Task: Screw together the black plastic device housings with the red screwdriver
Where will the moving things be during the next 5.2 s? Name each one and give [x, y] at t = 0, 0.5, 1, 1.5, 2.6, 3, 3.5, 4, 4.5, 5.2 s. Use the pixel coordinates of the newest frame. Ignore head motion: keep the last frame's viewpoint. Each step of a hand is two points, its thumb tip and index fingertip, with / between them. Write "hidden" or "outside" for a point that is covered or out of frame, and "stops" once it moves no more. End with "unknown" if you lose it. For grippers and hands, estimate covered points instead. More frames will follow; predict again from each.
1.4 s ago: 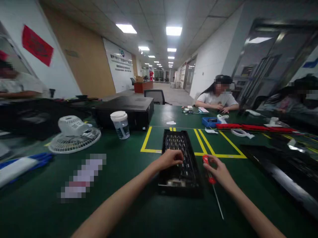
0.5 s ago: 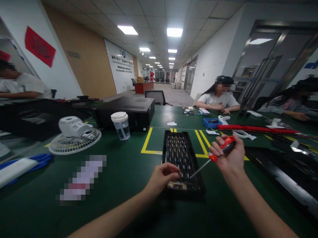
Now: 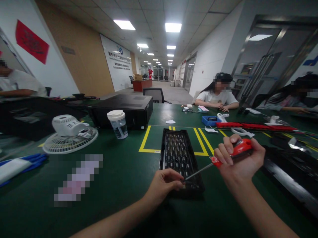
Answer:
red and black screwdriver: [224, 157] [224, 158] [228, 160] [232, 168] [195, 152] [194, 152] [193, 152] [191, 154] stops
left hand: [184, 185]/[183, 180] [183, 184]/[181, 180] [183, 185]/[184, 183] [184, 186]/[185, 181] [161, 163]/[164, 154] stops
right hand: [254, 138]/[238, 143] [256, 139]/[240, 145] [261, 142]/[243, 148] [272, 153]/[248, 159] [197, 137]/[193, 142] [196, 138]/[191, 144] [195, 139]/[190, 145] [190, 146]/[186, 150] [197, 144]/[186, 146] [196, 146]/[190, 146]

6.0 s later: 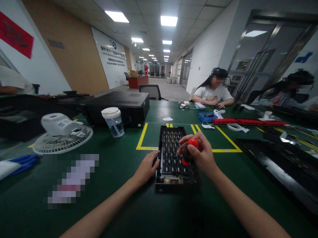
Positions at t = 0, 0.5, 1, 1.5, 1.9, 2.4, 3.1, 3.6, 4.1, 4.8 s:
right hand: [189, 145]/[192, 144] [185, 146]/[194, 144] [183, 147]/[193, 143] [184, 147]/[187, 145] [197, 140]/[186, 142] [195, 140]/[186, 142] [192, 143]/[190, 144] [190, 145]/[192, 145] [187, 146]/[193, 145] [185, 147]/[186, 147]

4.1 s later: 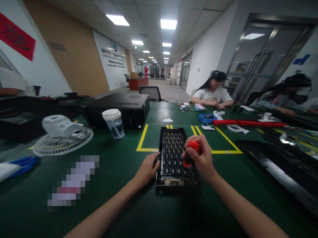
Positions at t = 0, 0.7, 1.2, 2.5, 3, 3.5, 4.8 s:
right hand: [187, 148]/[193, 147] [185, 149]/[186, 148] [189, 147]/[186, 144] [195, 135]/[186, 139] [195, 137]/[186, 141] [193, 139]/[186, 142] [189, 144]/[190, 145]

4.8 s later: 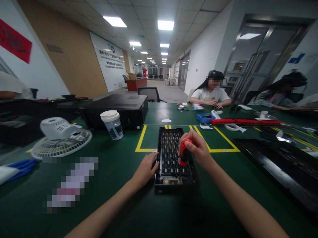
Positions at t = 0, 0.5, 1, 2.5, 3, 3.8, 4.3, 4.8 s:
right hand: [185, 143]/[186, 144] [182, 141]/[188, 144] [181, 140]/[180, 141] [186, 142]/[180, 146] [186, 143]/[182, 147] [185, 143]/[186, 147] [183, 142]/[187, 146] [182, 139]/[192, 146]

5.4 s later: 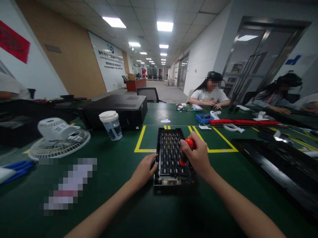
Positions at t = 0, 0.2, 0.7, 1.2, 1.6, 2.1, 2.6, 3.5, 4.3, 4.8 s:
left hand: [157, 163]/[159, 155] [157, 163]/[159, 154] [158, 164]/[160, 163] stops
right hand: [181, 141]/[190, 147] [182, 140]/[183, 145] [182, 143]/[178, 140] [190, 140]/[183, 148] [190, 141]/[182, 146] [190, 141]/[183, 146] [189, 142]/[182, 146] [188, 145]/[183, 145] [187, 145]/[185, 144] [183, 145]/[187, 146]

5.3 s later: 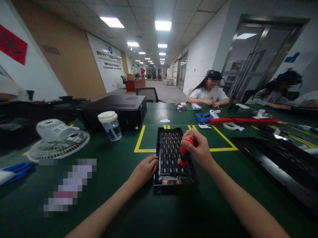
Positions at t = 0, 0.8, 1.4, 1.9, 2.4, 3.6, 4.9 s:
right hand: [182, 142]/[189, 144] [183, 140]/[192, 145] [187, 140]/[190, 143] [187, 141]/[181, 148] [189, 140]/[182, 146] [188, 138]/[181, 144] [189, 138]/[184, 143]

